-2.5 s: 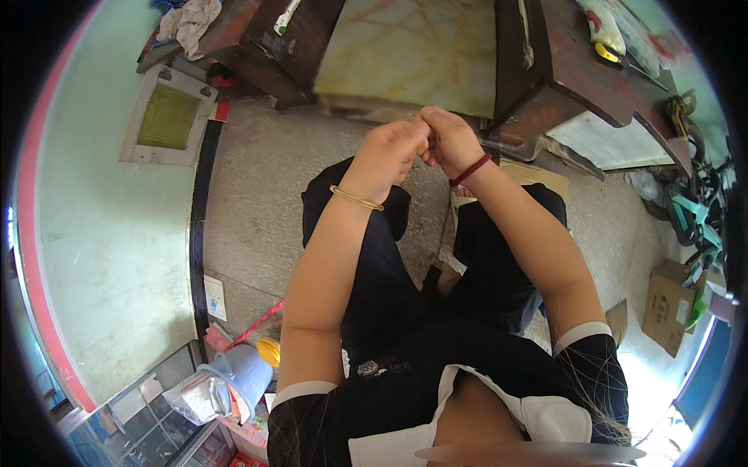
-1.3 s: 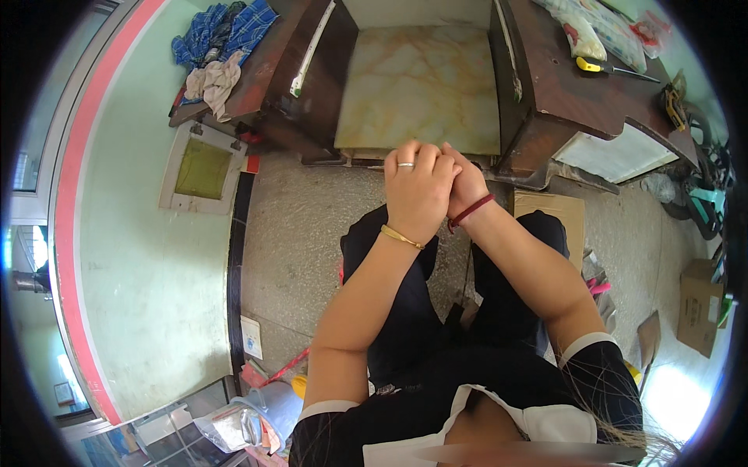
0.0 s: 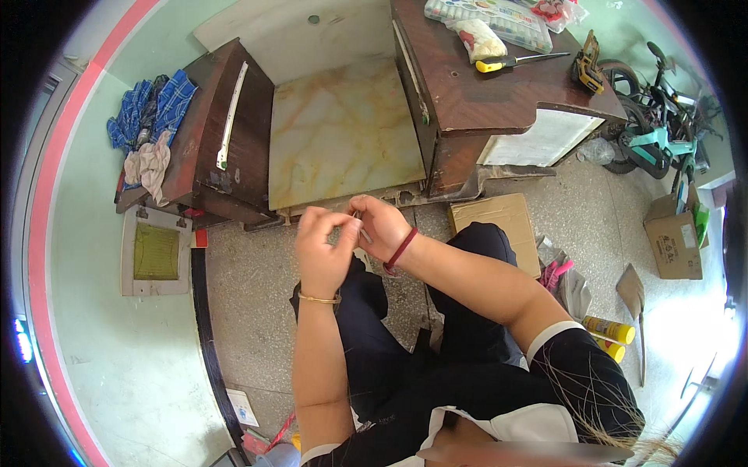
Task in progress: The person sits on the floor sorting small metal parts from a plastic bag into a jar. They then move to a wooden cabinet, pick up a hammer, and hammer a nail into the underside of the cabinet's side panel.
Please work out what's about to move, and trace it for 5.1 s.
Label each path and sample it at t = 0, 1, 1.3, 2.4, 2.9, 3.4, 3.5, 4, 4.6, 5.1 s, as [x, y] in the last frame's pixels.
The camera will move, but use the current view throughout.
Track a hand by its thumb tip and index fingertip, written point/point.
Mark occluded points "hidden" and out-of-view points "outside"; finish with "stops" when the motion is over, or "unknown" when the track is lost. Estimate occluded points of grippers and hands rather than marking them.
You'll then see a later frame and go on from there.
bunch of small metal nails: [356, 219] [332, 221] [339, 209] [341, 219] [343, 219] [345, 220] [346, 217] [346, 221] hidden hidden
left hand: [356, 223]/[349, 215] [320, 215]/[325, 214] [338, 218]/[334, 205] [342, 232]/[339, 213] [342, 227]/[343, 211] [348, 229]/[348, 212] [350, 230]/[349, 211] [352, 233]/[350, 213] stops
right hand: [356, 201]/[351, 209] [337, 219]/[337, 223] [343, 213]/[343, 218] [344, 222]/[351, 225] [346, 219]/[354, 218] [351, 220]/[358, 217] [352, 221]/[361, 217] [352, 228]/[361, 226] [355, 228]/[361, 227] [352, 228]/[353, 227]

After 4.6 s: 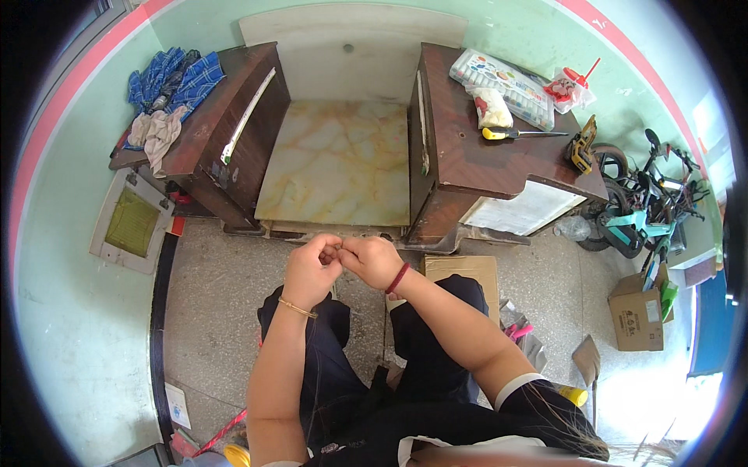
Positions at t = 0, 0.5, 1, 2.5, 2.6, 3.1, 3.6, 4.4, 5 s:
claw hammer with wooden handle: hidden hidden hidden hidden hidden [403, 259] [603, 372] [603, 434] [588, 297]
yellow-green marble slab: [339, 163] [339, 163] [339, 163] hidden hidden [329, 169] [342, 188] [342, 188] hidden
left hand: [340, 259]/[338, 245] [337, 259]/[336, 243] [310, 230]/[315, 233] [300, 156]/[308, 168] [302, 153]/[309, 165] [308, 186]/[313, 199] [325, 236]/[318, 244] [404, 236]/[403, 233] [484, 283]/[483, 277]
right hand: [342, 253]/[346, 254] [338, 253]/[339, 252] [437, 229]/[427, 235] [326, 184]/[335, 186] [329, 182]/[334, 187] [427, 285]/[430, 299] [581, 418]/[562, 411] [591, 442]/[579, 449] [588, 287]/[584, 298]

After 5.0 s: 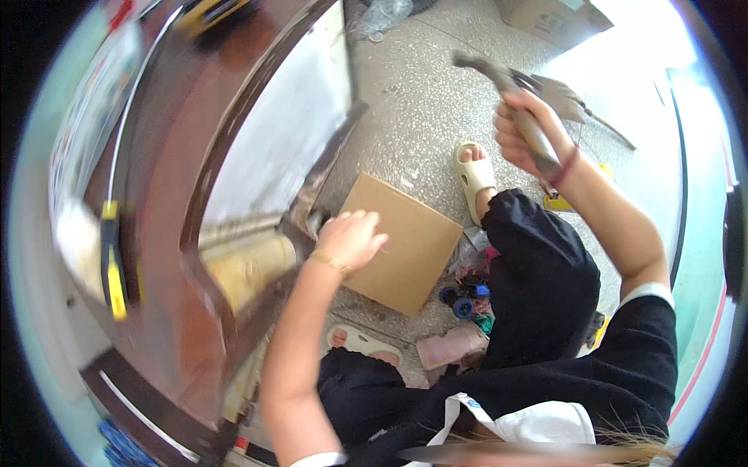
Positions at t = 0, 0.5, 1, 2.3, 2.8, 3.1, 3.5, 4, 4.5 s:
claw hammer with wooden handle: [522, 111] [516, 76] outside [325, 67] [320, 51] stops
bunch of small metal nails: hidden hidden hidden hidden [343, 47] [355, 54] [360, 56] [347, 57] [347, 57]
single metal nail: hidden hidden hidden hidden hidden [354, 68] [347, 95] [362, 92] hidden
left hand: [382, 241]/[373, 228] [442, 91]/[427, 74] [500, 23]/[481, 21] [366, 90]/[357, 98] [354, 58]/[355, 63] [360, 68]/[361, 70] [344, 90]/[344, 93] [358, 85]/[359, 90] [364, 82]/[366, 85]
right hand: [505, 94]/[517, 116] [506, 102]/[511, 112] outside/[493, 4] [346, 71]/[360, 66] [338, 53]/[337, 63] [348, 63]/[346, 68] [351, 67]/[354, 73] [346, 55]/[348, 61] [350, 62]/[349, 67]

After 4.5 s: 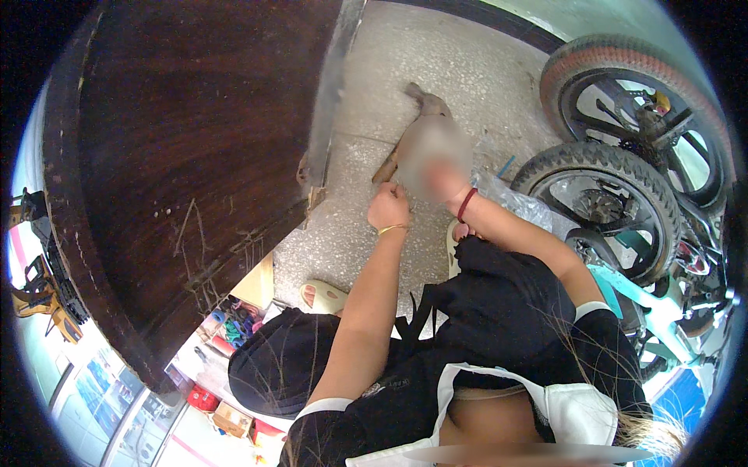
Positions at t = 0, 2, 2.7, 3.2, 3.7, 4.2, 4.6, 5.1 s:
claw hammer with wooden handle: [404, 140] [325, 226] [332, 122] [335, 109] [343, 109] stops
left hand: [398, 190]/[395, 193] [294, 250]/[291, 234] [287, 243]/[287, 228] [329, 217]/[326, 211] [327, 187]/[321, 190] [328, 182]/[328, 180] [401, 274]/[408, 265] [381, 269]/[381, 266]
right hand: [426, 167]/[426, 164] [341, 234]/[334, 213] [330, 146]/[333, 111] [334, 139]/[334, 127] [341, 138]/[343, 130] stops

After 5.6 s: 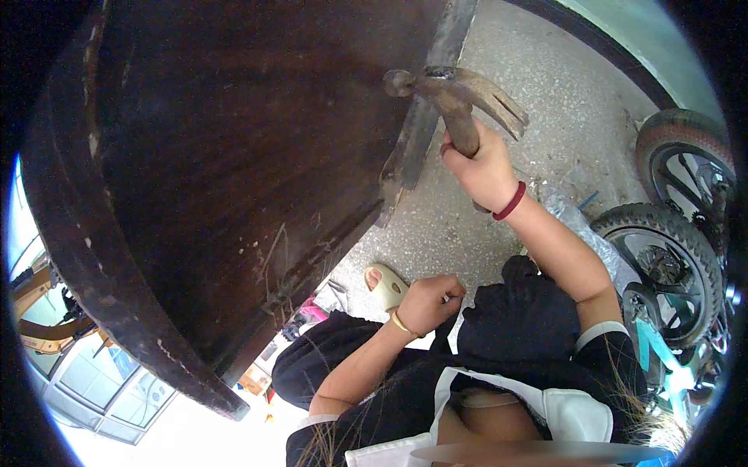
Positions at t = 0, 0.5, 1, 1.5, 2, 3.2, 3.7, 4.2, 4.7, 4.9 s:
claw hammer with wooden handle: [458, 118] [459, 118] [457, 120] [457, 119] [462, 115] [458, 147] [449, 141] stops
single metal nail: hidden [460, 282] [470, 293] [400, 170] [398, 156] [401, 154] [405, 159] [409, 165] [403, 160] [399, 155]
left hand: [460, 298]/[456, 295] [456, 286]/[459, 284] [470, 297]/[470, 290] [400, 178]/[399, 175] [399, 160]/[395, 158] [408, 160]/[398, 153] [416, 162]/[413, 161] [411, 175]/[408, 168] [403, 165]/[397, 163] [403, 159]/[396, 158]
right hand: [447, 148]/[450, 139] [445, 148]/[447, 139] [444, 148]/[447, 139] [444, 148]/[447, 139] [451, 147]/[454, 140] [457, 170]/[453, 147] [451, 175]/[449, 163] [454, 174]/[452, 160] stops

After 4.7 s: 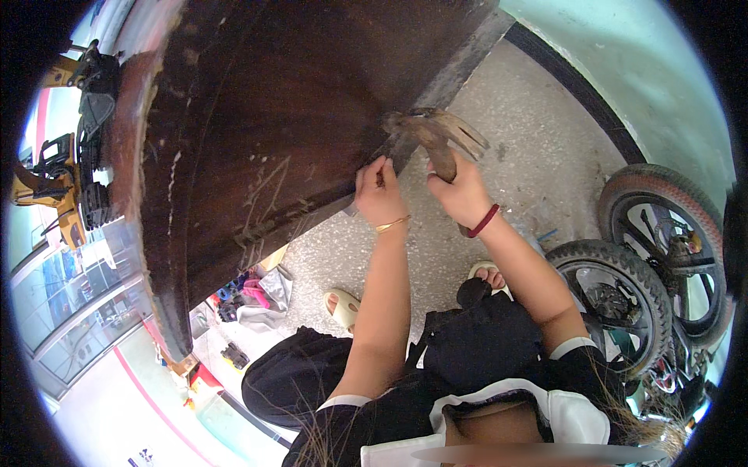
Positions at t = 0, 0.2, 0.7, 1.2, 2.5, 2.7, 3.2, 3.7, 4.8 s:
claw hammer with wooden handle: [436, 147] [435, 149] [435, 152] [434, 156] [424, 176] [448, 173] [451, 193] [441, 210] [437, 204]
single metal nail: [387, 158] [384, 153] [381, 154] [380, 157] [385, 159] [390, 152] [373, 165] [376, 166] hidden
left hand: [386, 163]/[380, 159] [386, 158]/[380, 155] [383, 158]/[379, 156] [381, 159]/[378, 158] [386, 158]/[380, 154] [389, 155]/[384, 153] [377, 169]/[372, 168] [370, 178]/[368, 167] [381, 186]/[370, 170]
right hand: [433, 177]/[432, 161] [430, 177]/[431, 162] [432, 181]/[435, 172] [427, 182]/[428, 169] [434, 192]/[440, 172] [442, 199]/[449, 175] [445, 215]/[452, 194] [439, 227]/[446, 205] [430, 221]/[435, 202]

